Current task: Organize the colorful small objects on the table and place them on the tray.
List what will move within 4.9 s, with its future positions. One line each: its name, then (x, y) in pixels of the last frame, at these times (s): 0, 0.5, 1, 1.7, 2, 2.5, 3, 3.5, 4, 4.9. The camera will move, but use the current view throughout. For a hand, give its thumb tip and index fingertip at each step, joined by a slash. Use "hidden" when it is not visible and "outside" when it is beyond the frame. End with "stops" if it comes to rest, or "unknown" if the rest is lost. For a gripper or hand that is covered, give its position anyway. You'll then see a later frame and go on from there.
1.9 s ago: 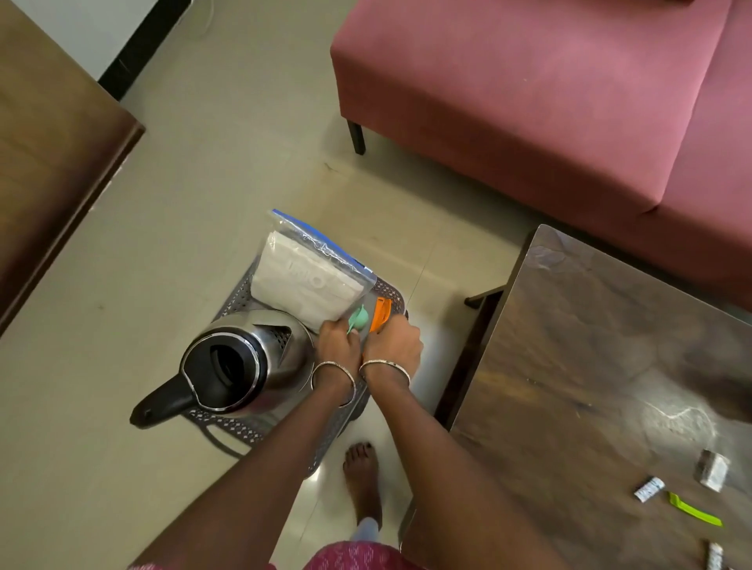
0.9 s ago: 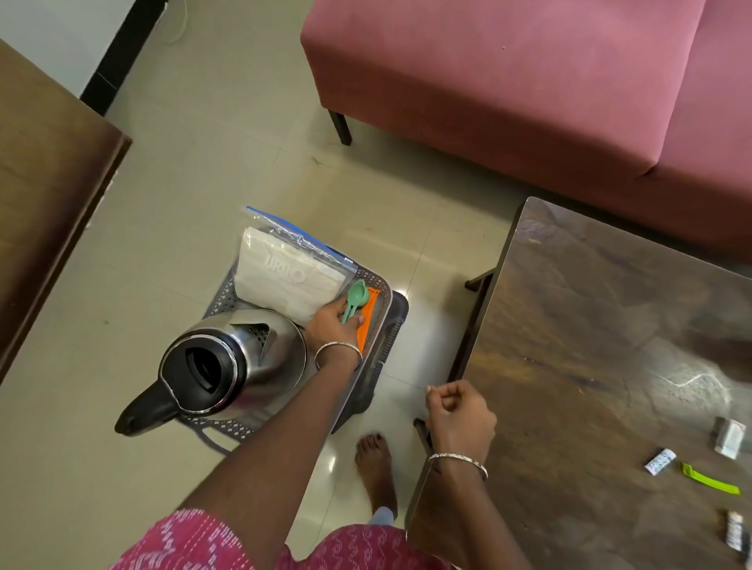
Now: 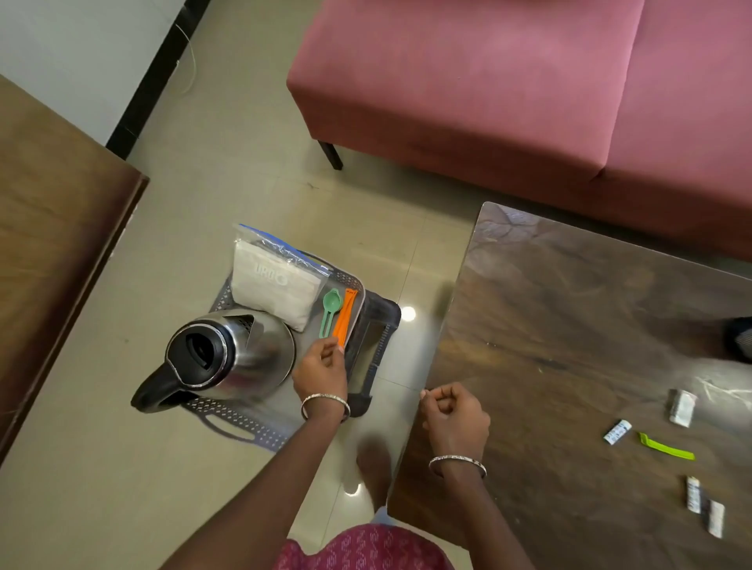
lime green bag clip: (666, 448) (666, 448) (666, 448) (677, 452) (691, 451) (736, 461) (617, 446) (418, 397) (310, 360) (322, 359)
pink bag clip: hidden outside outside outside outside (751, 465) (638, 454) (433, 401) (324, 360) (315, 369)
left hand: (339, 350)/(339, 343) (500, 435)/(506, 432) (646, 472)/(656, 470) (669, 450)/(667, 439) (683, 452)/(681, 442) (736, 478)/(746, 471) (619, 466)/(615, 443) (419, 404)/(420, 398) (303, 372)/(312, 373) (314, 371)/(314, 365)
right hand: (426, 392)/(429, 402) (574, 465)/(581, 477) outside outside outside (744, 477)/(740, 468) (629, 470)/(625, 460) (429, 412)/(439, 414) (319, 373)/(322, 367) (319, 366)/(317, 366)

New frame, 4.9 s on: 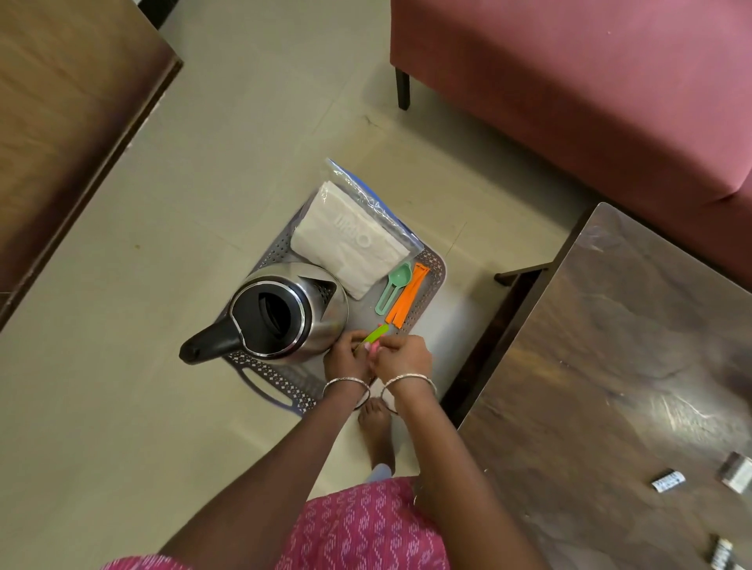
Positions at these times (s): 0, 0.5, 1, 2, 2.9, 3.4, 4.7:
pink bag clip: (375, 349) (372, 355) (376, 351) (382, 333) stops
small white box: (737, 472) (737, 472) (737, 472) (737, 472) (737, 472) (737, 472) outside
left hand: (367, 347)/(366, 339) (362, 356)/(361, 353) (374, 352)/(369, 350) (362, 367)/(364, 358) (668, 548)/(680, 547) (688, 519)/(686, 499) outside
right hand: (378, 347)/(375, 344) (427, 366)/(420, 361) (423, 377)/(417, 372) (460, 408)/(455, 406) outside outside outside

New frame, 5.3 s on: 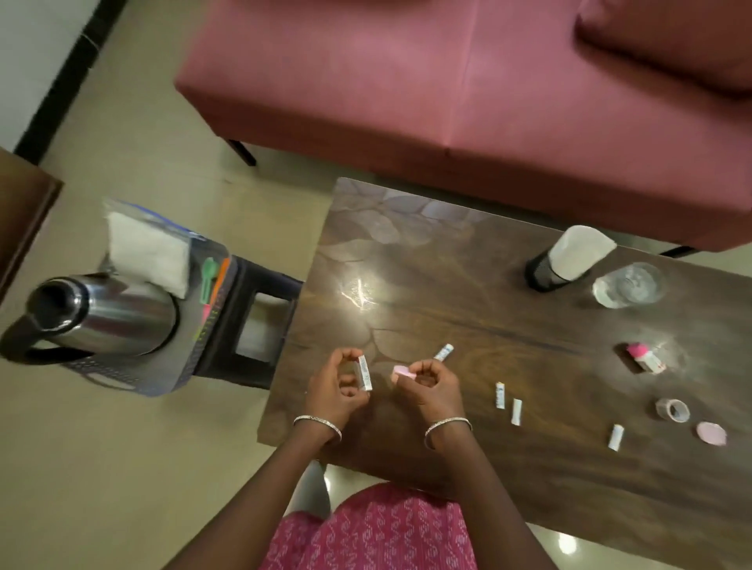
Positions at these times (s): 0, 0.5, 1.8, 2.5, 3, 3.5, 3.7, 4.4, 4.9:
small white box: (364, 373) (222, 355) (198, 317) stops
small round pink-lidded container: (403, 373) (279, 348) (219, 319) (176, 339) stops
left hand: (367, 397)/(363, 358) (223, 377)/(220, 340) (193, 331)/(194, 309) (153, 365)/(164, 355) (168, 369)/(177, 350) (162, 360)/(165, 348) (191, 360)/(193, 344) (442, 395)/(449, 387) (566, 393)/(585, 391)
right hand: (392, 381)/(408, 375) (270, 354)/(282, 344) (208, 327)/(223, 311) (181, 336)/(180, 330) (180, 332)/(182, 329) (226, 308)/(218, 306) (281, 331)/(273, 326) (521, 419)/(517, 410) (683, 445)/(682, 435)

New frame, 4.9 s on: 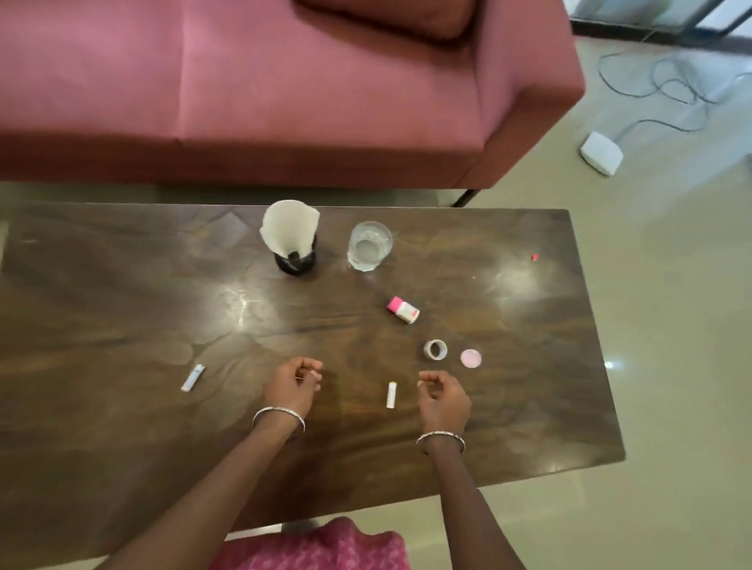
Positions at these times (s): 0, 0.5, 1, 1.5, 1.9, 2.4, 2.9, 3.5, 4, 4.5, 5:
small round pink-lidded container: (470, 358) (471, 356) (466, 377) (436, 398) (361, 394) (161, 427) outside outside outside outside outside
small roll of tape: (436, 349) (436, 349) (438, 349) (413, 356) (308, 383) (97, 430) outside outside outside outside outside
left hand: (310, 377)/(321, 371) (386, 345)/(395, 342) (428, 363)/(441, 336) (411, 367)/(411, 347) (313, 400)/(309, 370) (100, 451)/(93, 421) outside outside outside outside outside
right hand: (423, 387)/(419, 378) (461, 372)/(474, 344) (455, 376)/(471, 361) (424, 397)/(441, 395) (352, 402)/(366, 396) (149, 440)/(160, 419) outside outside outside outside outside

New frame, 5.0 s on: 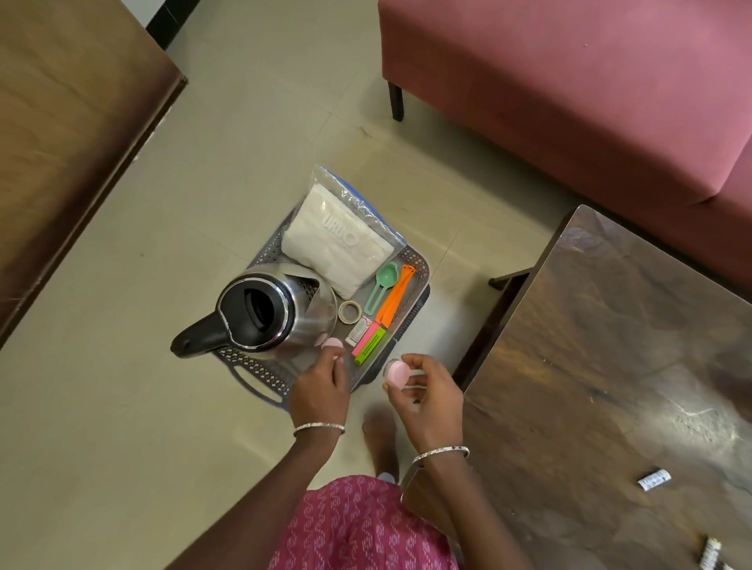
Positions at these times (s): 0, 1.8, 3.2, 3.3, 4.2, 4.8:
small round pink-lidded container: (397, 374) (343, 366) stops
white battery with yellow tip: (710, 554) (710, 554) (710, 554) (710, 554) (719, 554) (725, 560)
left hand: (339, 360)/(343, 352) (328, 393)/(331, 379) outside outside outside/(726, 548) outside/(744, 569)
right hand: (385, 383)/(400, 361) (422, 397)/(419, 392) outside outside outside outside

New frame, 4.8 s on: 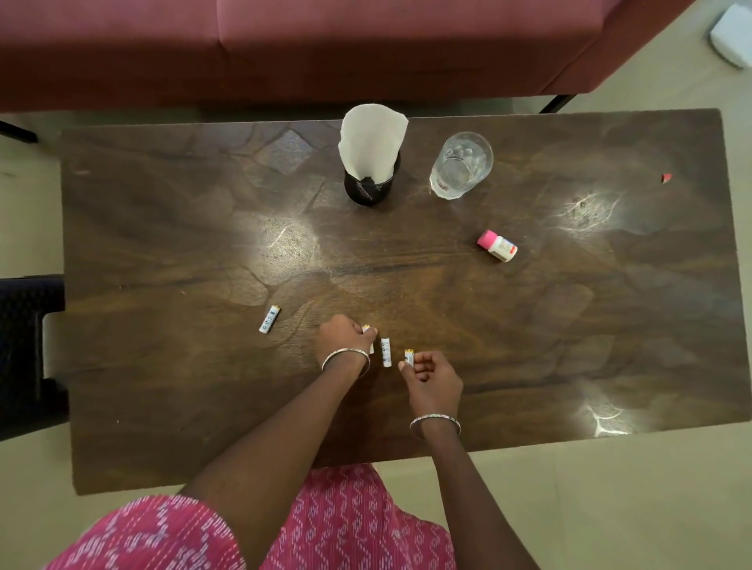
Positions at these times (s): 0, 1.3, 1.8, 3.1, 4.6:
white battery with yellow tip: (368, 337) (26, 409) outside outside outside
white battery with yellow tip: (409, 357) (58, 412) outside outside outside
left hand: (375, 327)/(365, 336) (31, 426)/(19, 414) outside outside outside
right hand: (403, 362)/(412, 361) (63, 418)/(79, 396) outside outside outside

